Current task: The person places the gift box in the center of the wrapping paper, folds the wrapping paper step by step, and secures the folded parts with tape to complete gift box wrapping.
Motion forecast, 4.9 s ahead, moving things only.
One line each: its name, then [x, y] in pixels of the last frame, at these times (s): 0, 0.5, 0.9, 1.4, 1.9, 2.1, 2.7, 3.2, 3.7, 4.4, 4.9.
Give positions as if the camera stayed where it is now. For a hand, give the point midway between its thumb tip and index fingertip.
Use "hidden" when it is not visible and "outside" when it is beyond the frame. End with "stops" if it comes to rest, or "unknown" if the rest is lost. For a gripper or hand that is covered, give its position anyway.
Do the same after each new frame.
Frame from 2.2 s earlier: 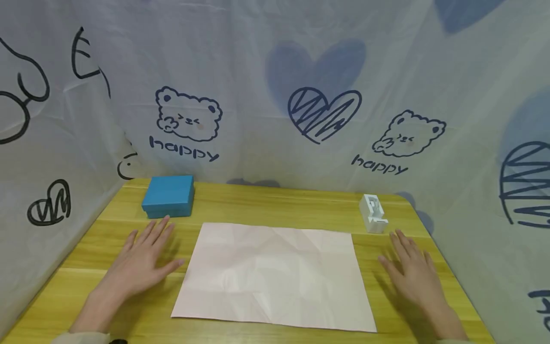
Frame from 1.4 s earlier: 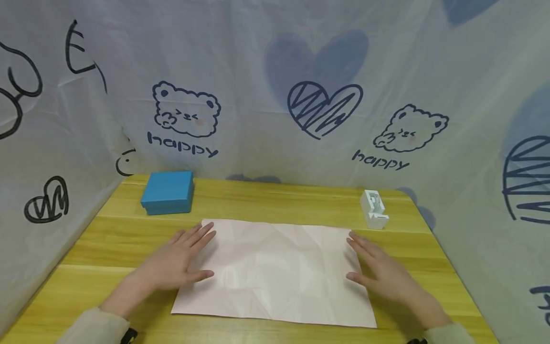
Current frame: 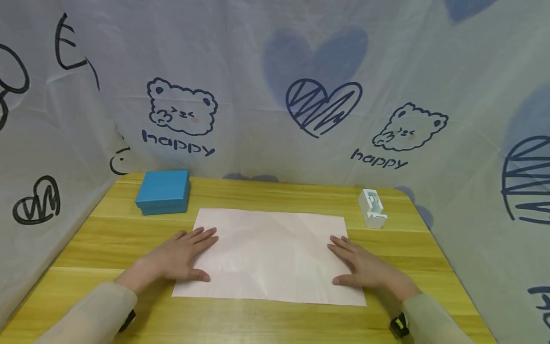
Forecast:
blue gift box: [164, 191] [164, 191] [164, 191] [164, 191] [164, 191] [164, 191] [164, 191] [164, 191] [161, 191] [161, 189] [184, 184]

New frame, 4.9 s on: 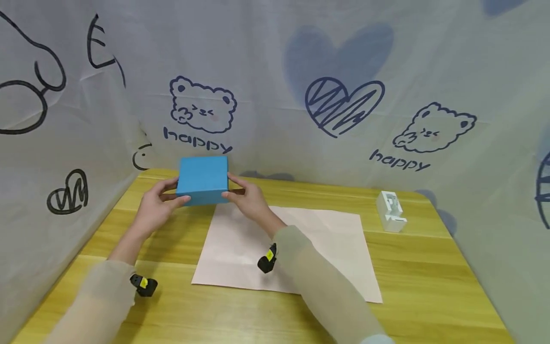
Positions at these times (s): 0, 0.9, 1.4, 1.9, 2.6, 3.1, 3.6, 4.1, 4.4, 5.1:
blue gift box: [203, 181] [285, 197] [300, 225] [298, 237] stops
left hand: [186, 185] [261, 203] [278, 228] [276, 241] [275, 244] [275, 244] [273, 242] [281, 233] [288, 236] unknown
right hand: [226, 182] [304, 203] [318, 230] [316, 242] [314, 245] [314, 245] [317, 243] [352, 230] [359, 233] [357, 235]

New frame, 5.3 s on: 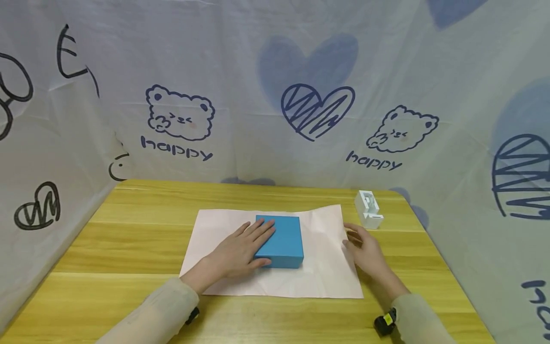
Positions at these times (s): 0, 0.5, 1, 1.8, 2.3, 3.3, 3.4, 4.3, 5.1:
pink wrapping paper: [271, 251] [271, 251] [270, 251] [266, 250] [264, 250] [262, 250] stops
right hand: [339, 229] [338, 227] [329, 224] [295, 224] [290, 234] [281, 227] [281, 227] [285, 234] [284, 235]

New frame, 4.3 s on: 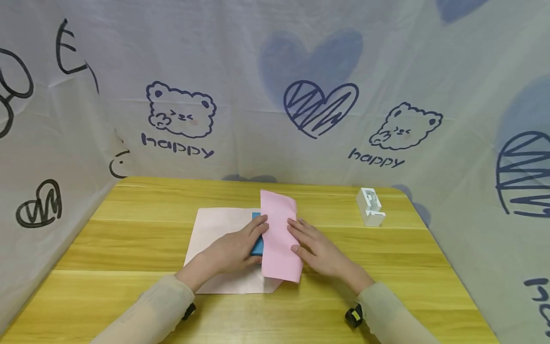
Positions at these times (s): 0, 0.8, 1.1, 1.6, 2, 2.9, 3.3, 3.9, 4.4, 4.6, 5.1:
left hand: [265, 238] [268, 231] [276, 229] [276, 230] unknown
right hand: [288, 232] [286, 233] [287, 234] [291, 234] [296, 251] [297, 256] [301, 272] [306, 282] [301, 272] [300, 259] [296, 258]

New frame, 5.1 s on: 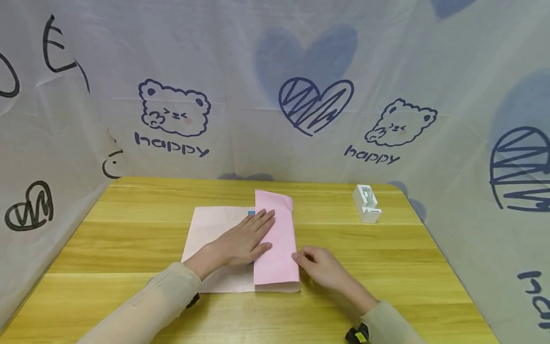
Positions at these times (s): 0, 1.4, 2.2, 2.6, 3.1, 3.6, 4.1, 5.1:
right hand: [293, 256] [292, 278] [296, 257] [293, 225] [288, 213] [286, 210] [287, 207] [285, 201]

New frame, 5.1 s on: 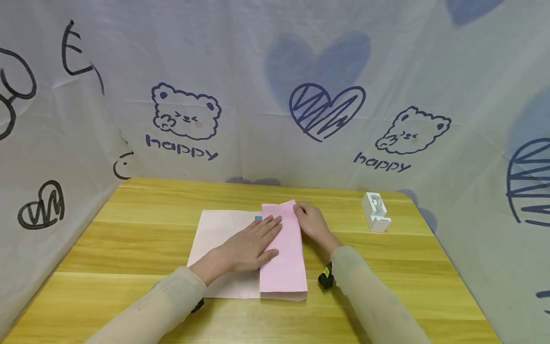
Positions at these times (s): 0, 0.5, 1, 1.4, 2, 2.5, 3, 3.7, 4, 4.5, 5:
right hand: [292, 207] [292, 203] [293, 200] [293, 199] [296, 208] [285, 233] stops

